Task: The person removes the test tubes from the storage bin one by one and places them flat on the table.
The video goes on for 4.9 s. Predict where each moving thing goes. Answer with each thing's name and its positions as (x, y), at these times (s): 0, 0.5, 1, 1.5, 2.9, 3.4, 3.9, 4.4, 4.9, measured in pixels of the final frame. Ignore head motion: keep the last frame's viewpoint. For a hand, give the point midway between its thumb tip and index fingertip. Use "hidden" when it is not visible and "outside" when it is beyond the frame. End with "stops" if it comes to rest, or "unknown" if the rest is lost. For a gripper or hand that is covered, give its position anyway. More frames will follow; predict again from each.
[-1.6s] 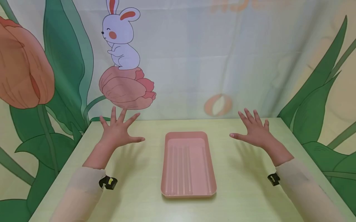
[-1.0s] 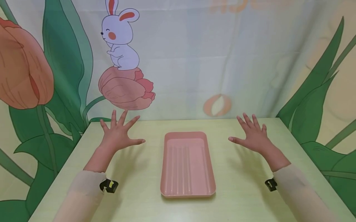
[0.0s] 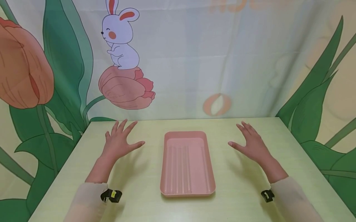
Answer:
left hand: (140, 130) (138, 132) (141, 135) (145, 140) (161, 153) (162, 155) stops
right hand: (224, 131) (222, 134) (218, 136) (213, 137) (200, 137) (197, 142) (196, 144) (195, 144) (192, 145)

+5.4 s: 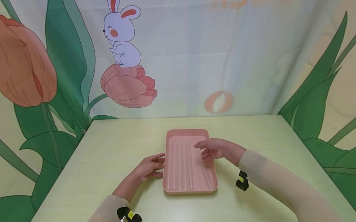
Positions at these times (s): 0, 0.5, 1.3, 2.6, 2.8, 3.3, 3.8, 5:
clear glass test tube: (205, 166) (200, 167) (196, 167) (196, 166) (196, 166) (197, 166) stops
right hand: (190, 143) (188, 145) (187, 148) (189, 152) (189, 152) (189, 152) (189, 152) (191, 147)

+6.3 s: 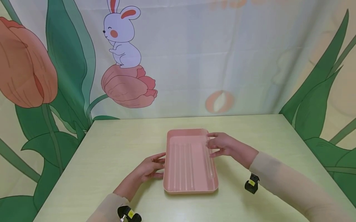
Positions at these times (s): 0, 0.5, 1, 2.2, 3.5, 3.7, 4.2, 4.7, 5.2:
clear glass test tube: (208, 153) (212, 150) (219, 147) (224, 153) (222, 161) stops
right hand: (199, 137) (203, 134) (208, 131) (213, 139) (212, 146) stops

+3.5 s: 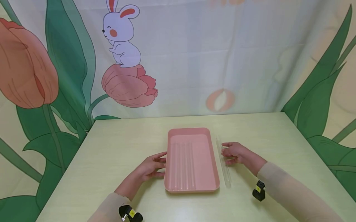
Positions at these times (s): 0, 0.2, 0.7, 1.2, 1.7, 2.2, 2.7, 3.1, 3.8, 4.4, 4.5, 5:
right hand: (213, 145) (213, 145) (213, 146) (212, 145) (212, 146) (213, 147) (215, 138) (211, 131) (200, 132) (194, 136) (193, 137) (189, 143)

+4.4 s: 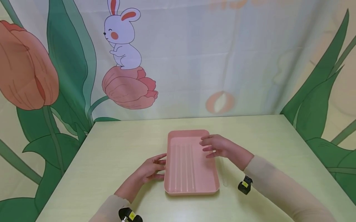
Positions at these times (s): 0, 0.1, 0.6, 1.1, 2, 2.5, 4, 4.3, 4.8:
clear glass test tube: (192, 168) (192, 168) (192, 168) (192, 168) (192, 168) (192, 168) (194, 159) (196, 155) (200, 152)
right hand: (194, 138) (193, 139) (189, 144) (186, 148) (185, 151) (186, 151) (188, 143) (188, 140) (192, 136)

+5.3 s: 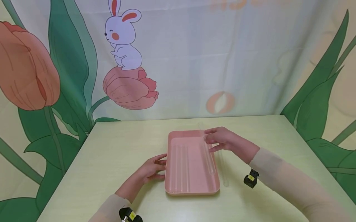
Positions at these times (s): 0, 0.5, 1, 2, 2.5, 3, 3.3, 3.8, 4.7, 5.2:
clear glass test tube: (207, 148) (215, 146) (222, 146) (227, 153) (229, 156) (228, 160) (228, 162) (228, 162) (226, 163) (222, 162)
right hand: (198, 133) (204, 130) (209, 130) (215, 137) (217, 141) (217, 145) (217, 146) (216, 146) (216, 145) (218, 136)

